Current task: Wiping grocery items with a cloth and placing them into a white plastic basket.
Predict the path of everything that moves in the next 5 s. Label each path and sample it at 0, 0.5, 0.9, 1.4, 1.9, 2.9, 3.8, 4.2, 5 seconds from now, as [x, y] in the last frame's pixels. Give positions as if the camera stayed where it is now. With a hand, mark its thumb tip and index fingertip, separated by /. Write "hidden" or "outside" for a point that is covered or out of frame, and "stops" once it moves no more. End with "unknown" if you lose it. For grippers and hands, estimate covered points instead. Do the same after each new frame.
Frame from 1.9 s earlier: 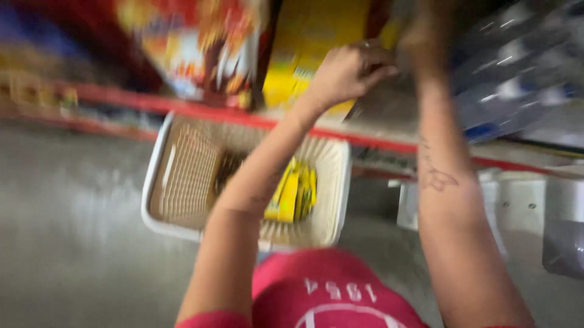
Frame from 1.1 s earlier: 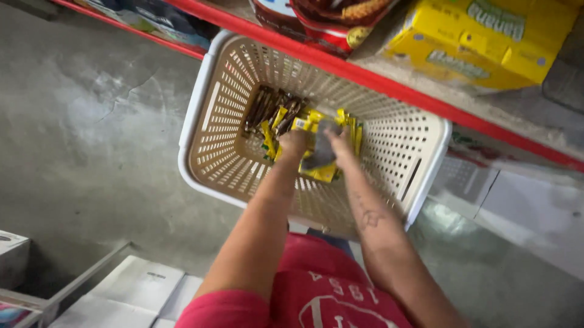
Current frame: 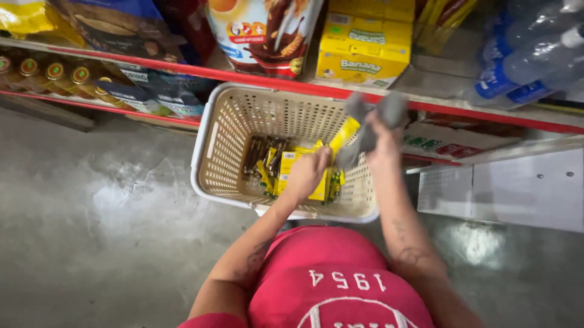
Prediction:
gray cloth: [370, 128] [393, 134] [390, 148] [391, 154] [393, 142] [417, 110] [427, 118] [416, 139] [410, 133]
yellow stick sachet with green tip: [343, 137] [383, 139] [375, 135] [372, 137] [367, 111] [397, 111] [418, 102] [389, 103] [437, 86]
left hand: [330, 151]/[327, 153] [372, 127]/[361, 125] [382, 109]/[380, 104] [362, 89]/[361, 82] [355, 90]/[353, 93] [392, 124]/[385, 124] [398, 126]/[379, 143] [399, 85]/[391, 94] [398, 132]/[392, 128]
right hand: [362, 109]/[376, 103] [380, 118]/[379, 121] [372, 150]/[374, 146] [374, 153]/[376, 148] [380, 145]/[381, 137] [419, 85]/[435, 67] [408, 97]/[408, 99] [394, 134]/[396, 133] [397, 114]/[403, 108]

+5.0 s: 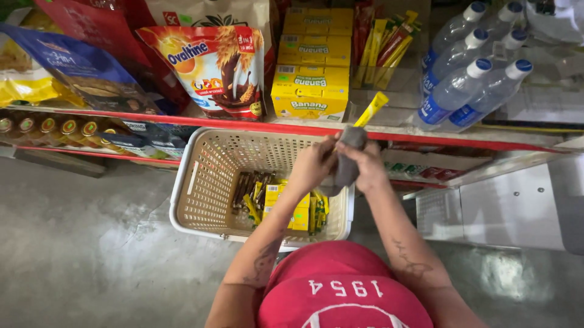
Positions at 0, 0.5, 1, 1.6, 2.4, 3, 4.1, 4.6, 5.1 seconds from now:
gray cloth: [347, 159] [355, 151] [361, 157] [372, 141] [434, 57] [402, 38] [405, 65] [399, 46] [395, 73]
yellow stick sachet with green tip: [365, 117] [360, 118] [327, 124] [382, 118] [420, 38] hidden hidden hidden hidden
bunch of yellow and red stick sachets: [385, 50] [385, 50] [385, 50] [385, 50] [385, 50] [386, 40] [384, 35] [384, 34] hidden
left hand: [340, 159]/[337, 156] [343, 157]/[341, 155] [330, 105]/[328, 114] [355, 142]/[355, 138] [404, 58]/[409, 52] [373, 35]/[365, 26] [386, 51]/[382, 4] [388, 40]/outside [360, 64]/[349, 56]
right hand: [330, 144]/[340, 138] [338, 138]/[347, 125] [347, 160]/[353, 155] [359, 124]/[368, 118] [414, 49]/[433, 34] [395, 34]/[403, 31] [369, 52]/[398, 15] [372, 43]/[397, 19] [381, 71]/[396, 51]

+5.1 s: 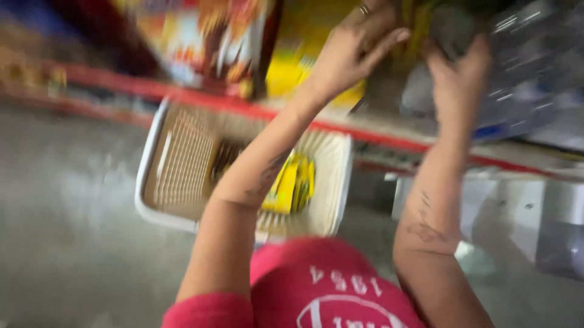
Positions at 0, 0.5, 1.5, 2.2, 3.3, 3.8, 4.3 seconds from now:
gray cloth: [440, 55] [282, 164] [277, 153] [306, 155] [331, 133] [295, 152] [302, 146]
yellow stick sachet with green tip: hidden hidden [283, 144] [302, 132] [311, 156] [295, 122] [300, 115]
left hand: [401, 40]/[386, 22] [271, 172]/[269, 171] [275, 159]/[274, 153] [289, 167]/[289, 145] [305, 177]/[300, 169] [288, 159]/[287, 155] [293, 158]/[290, 137]
right hand: [422, 48]/[451, 24] [274, 160]/[288, 149] [270, 137]/[296, 131] [290, 152]/[295, 144] [315, 122]/[352, 104] [295, 121]/[304, 111] [303, 124]/[315, 110]

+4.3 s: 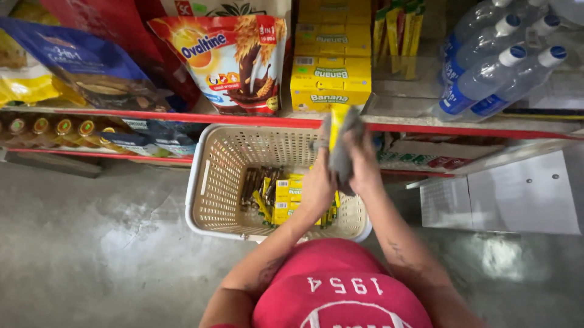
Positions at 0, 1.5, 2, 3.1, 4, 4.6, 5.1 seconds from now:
gray cloth: [343, 150] [384, 143] [351, 163] [377, 146] [369, 144] [372, 145] [363, 168]
yellow stick sachet with green tip: [336, 128] [353, 147] [373, 119] [377, 123] [371, 109] [373, 119] [339, 136]
left hand: [334, 167]/[327, 150] [329, 157]/[326, 152] [351, 155]/[348, 152] [355, 155]/[349, 158] [354, 149]/[353, 134] [360, 155]/[355, 155] [343, 115]/[340, 115]
right hand: [344, 129]/[348, 122] [374, 130]/[379, 123] [340, 132]/[345, 140] [362, 122]/[365, 124] [355, 118]/[370, 123] [371, 125]/[372, 127] [341, 165]/[344, 148]

